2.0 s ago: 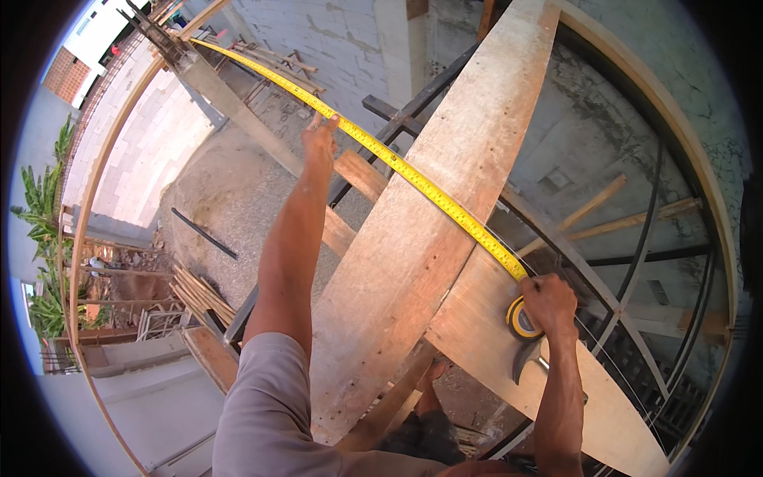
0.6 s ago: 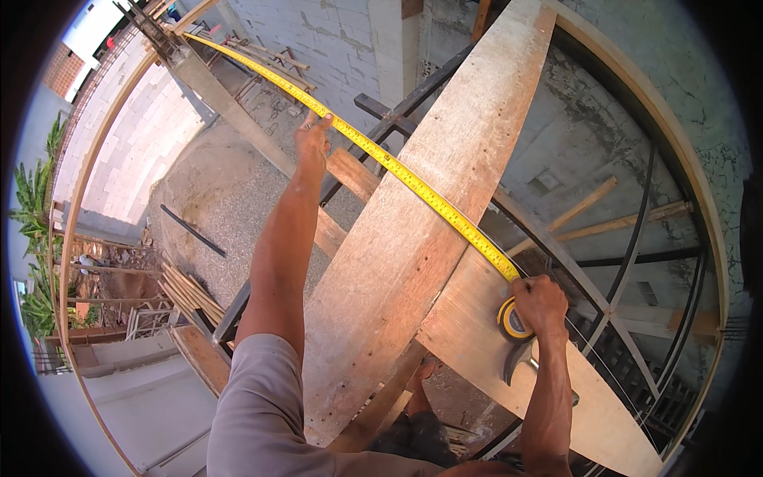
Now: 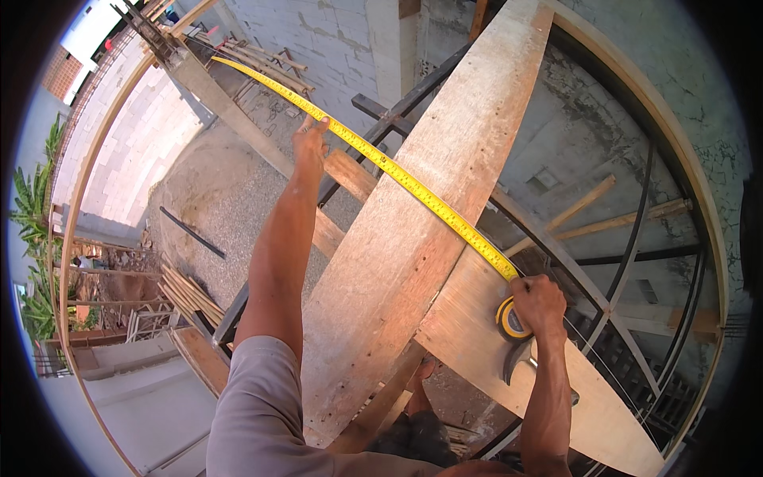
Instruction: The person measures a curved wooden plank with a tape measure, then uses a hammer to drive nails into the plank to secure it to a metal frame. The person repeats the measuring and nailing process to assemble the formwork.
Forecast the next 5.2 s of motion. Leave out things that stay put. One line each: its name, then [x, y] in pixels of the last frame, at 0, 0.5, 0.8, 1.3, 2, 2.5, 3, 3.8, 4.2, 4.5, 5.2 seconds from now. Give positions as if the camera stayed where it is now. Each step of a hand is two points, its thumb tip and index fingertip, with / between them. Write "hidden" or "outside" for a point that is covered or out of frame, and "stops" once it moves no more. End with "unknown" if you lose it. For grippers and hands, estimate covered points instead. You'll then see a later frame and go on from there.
yellow and black tape measure: [514, 318] [515, 320] [519, 325] [527, 419] outside outside outside [272, 428] [273, 430] [275, 422] [275, 422]
bunch of steel nails: hidden hidden hidden hidden hidden hidden hidden hidden hidden outside [202, 461]
left hand: [329, 119]/[316, 112] [323, 121]/[309, 115] [310, 132]/[296, 126] [267, 160]/[273, 167] [226, 251]/[245, 258] [244, 314]/[266, 321] [400, 474]/[385, 445] outside outside outside [211, 441]/[230, 440]
right hand: [521, 282]/[522, 287] [518, 282]/[521, 291] [515, 286]/[514, 289] [503, 363]/[510, 358] [465, 423]/[474, 413] [440, 425]/[452, 421] [450, 441]/[436, 427] [278, 405]/[288, 371] [273, 412]/[285, 395] [299, 395]/[297, 381] [523, 358]/[552, 326]

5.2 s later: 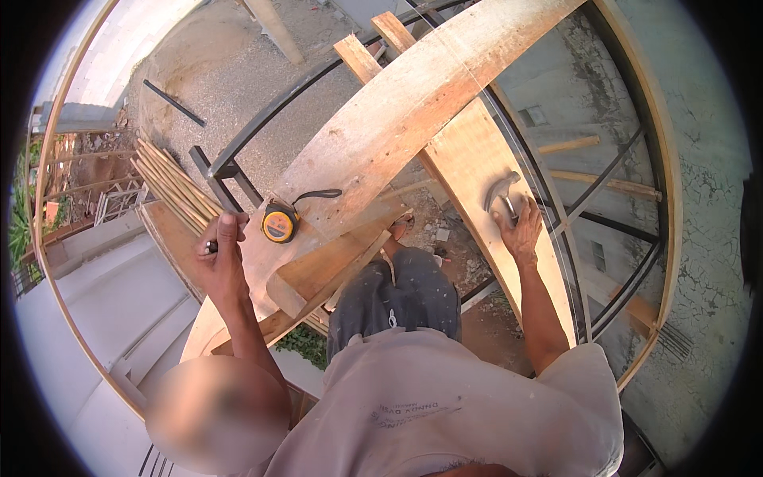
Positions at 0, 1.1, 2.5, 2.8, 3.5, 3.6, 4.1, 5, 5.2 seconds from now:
yellow and black tape measure: [280, 223] [269, 220] [292, 228] [300, 225] [267, 301] [268, 316] [297, 355] [268, 381] [249, 380]
bunch of steel nails: [212, 247] [300, 204] hidden [272, 196] [171, 337] [172, 348] [220, 427] [200, 392] [195, 380]
left hand: [235, 211]/[248, 219] [313, 192]/[310, 188] [288, 184]/[281, 195] [285, 174]/[284, 186] [176, 309]/[186, 316] [176, 322]/[184, 328] [219, 404]/[216, 393] [210, 367]/[209, 365] [212, 362]/[206, 360]
right hand: [496, 214]/[522, 196] [486, 235]/[514, 194] [502, 238]/[520, 208] [499, 229]/[518, 201] [504, 215]/[521, 186] [505, 214]/[522, 186] [516, 206]/[527, 183] [523, 195]/[532, 182] [525, 194]/[531, 184]

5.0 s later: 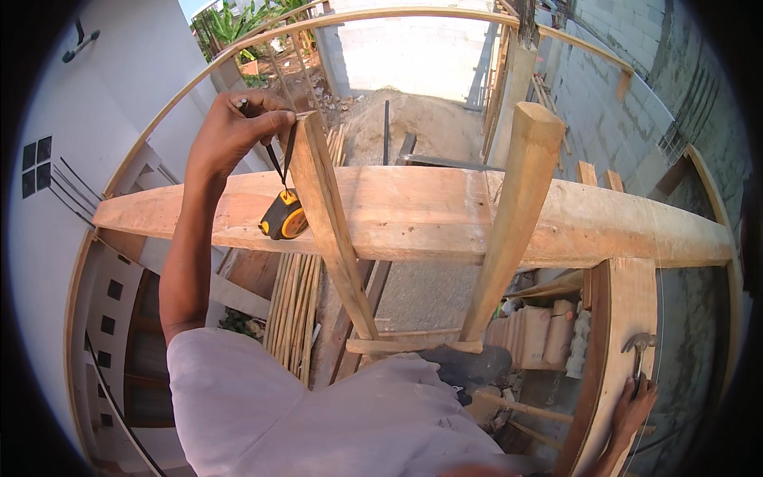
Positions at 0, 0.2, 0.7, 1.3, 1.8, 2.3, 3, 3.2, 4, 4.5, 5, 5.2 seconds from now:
yellow and black tape measure: [285, 216] [285, 177] [275, 209] [346, 253] [358, 197] [351, 196] [348, 212] [348, 222] [355, 200] stops
steel claw hammer with black grip: [638, 361] [638, 364] [671, 360] [375, 148] [360, 100] [339, 100] [346, 156] [343, 182] [391, 239] [472, 328] [511, 381] [523, 392]
bunch of steel nails: [243, 104] [267, 95] [241, 106] [257, 126] [259, 107] [251, 126] [254, 147] [251, 150] [246, 158] [421, 308] [484, 328] [466, 316]
single steel nail: hidden hidden hidden hidden hidden hidden hidden hidden hidden hidden [489, 342] [499, 355]
left hand: [289, 119]/[288, 122] [299, 121]/[295, 118] [292, 119]/[289, 114] [317, 126]/[316, 127] [295, 107]/[288, 114] [285, 117]/[286, 123] [279, 123]/[286, 113] [276, 130]/[284, 117] [261, 125]/[269, 113] [387, 286]/[426, 269] [490, 297]/[508, 287] [496, 316]/[505, 300]
right hand: [632, 384]/[644, 375] [635, 382]/[644, 376] [662, 376]/[661, 381] [321, 157]/[333, 165] [329, 109]/[337, 118] [325, 106]/[337, 117] [333, 167]/[343, 170] [332, 192]/[341, 182] [383, 247]/[390, 217] [432, 320]/[442, 306] [481, 356]/[481, 353] [498, 368]/[495, 370]

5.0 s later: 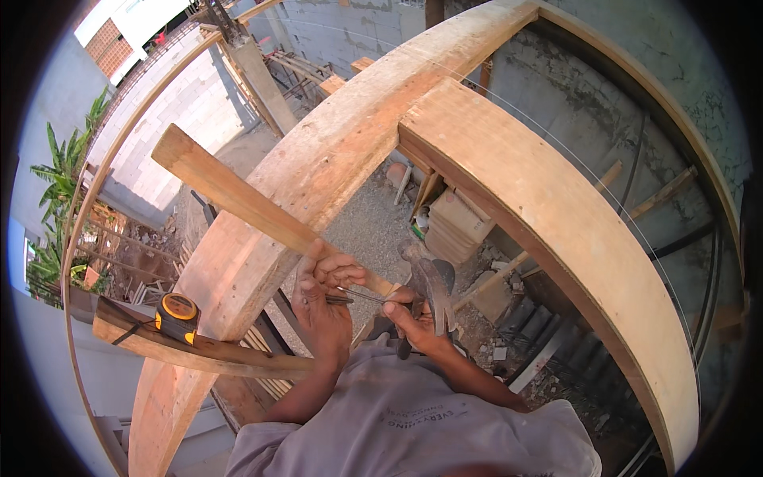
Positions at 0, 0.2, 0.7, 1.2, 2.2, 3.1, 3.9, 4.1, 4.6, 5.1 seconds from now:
steel claw hammer with black grip: [423, 301] [445, 294] [448, 287] [479, 275] [460, 232] [449, 227] [452, 221] [449, 222] [437, 228] [437, 211]
bunch of steel nails: [337, 299] [316, 307] [354, 244] [381, 202] [407, 179] [422, 181] [414, 178] [415, 179] [418, 174] hidden
single steel nail: [367, 297] [401, 288] [419, 296] [400, 175] [413, 153] [426, 162] [416, 162] [417, 163] hidden hidden
left hand: [305, 279]/[322, 250] [334, 281]/[333, 259] [421, 305]/[421, 297] [395, 182]/[392, 177] [412, 155]/[409, 149] [424, 162]/[421, 148] [411, 158]/[410, 148] [412, 158]/[411, 146] stops
right hand: [383, 307]/[385, 304] [411, 297]/[413, 300] [427, 296]/[431, 301] [461, 278]/[459, 286] [448, 249]/[452, 245] [439, 229]/[453, 231] [446, 234]/[453, 232] [440, 229]/[450, 228] [431, 224]/[448, 225] [432, 221]/[447, 224]

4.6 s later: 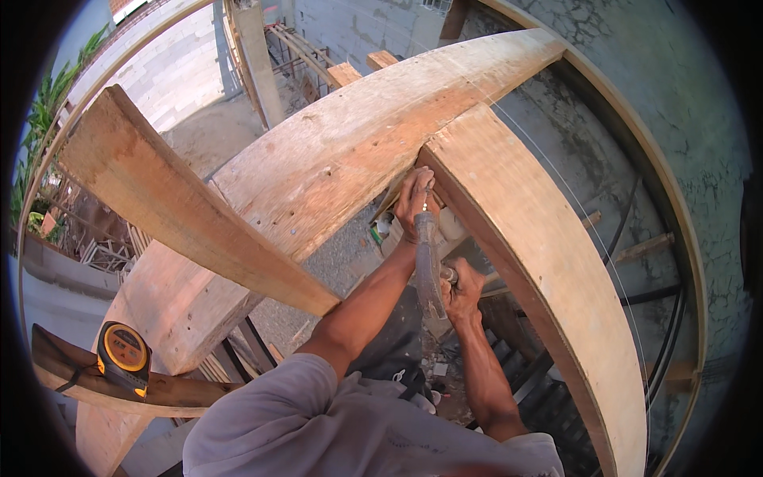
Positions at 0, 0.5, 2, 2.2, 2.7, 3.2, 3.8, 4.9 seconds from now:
steel claw hammer with black grip: [435, 271] [438, 251] [463, 271] [451, 267] [436, 279] [435, 263] [449, 303] [482, 308]
bunch of steel nails: [424, 205] hidden [419, 212] [419, 214] [422, 214] [412, 235] [400, 262] hidden
left hand: [426, 182]/[429, 170] [427, 185]/[431, 171] [422, 189]/[425, 179] [426, 193]/[429, 180] [427, 191]/[430, 179] [423, 191]/[431, 179] [403, 235]/[406, 218] [406, 166]/[413, 144]
right hand: [431, 267]/[446, 269] [432, 264]/[444, 266] [446, 284]/[450, 285] [438, 282]/[445, 282] [432, 270]/[444, 268] [432, 270]/[442, 268] [436, 305]/[433, 312] [513, 266]/[500, 264]

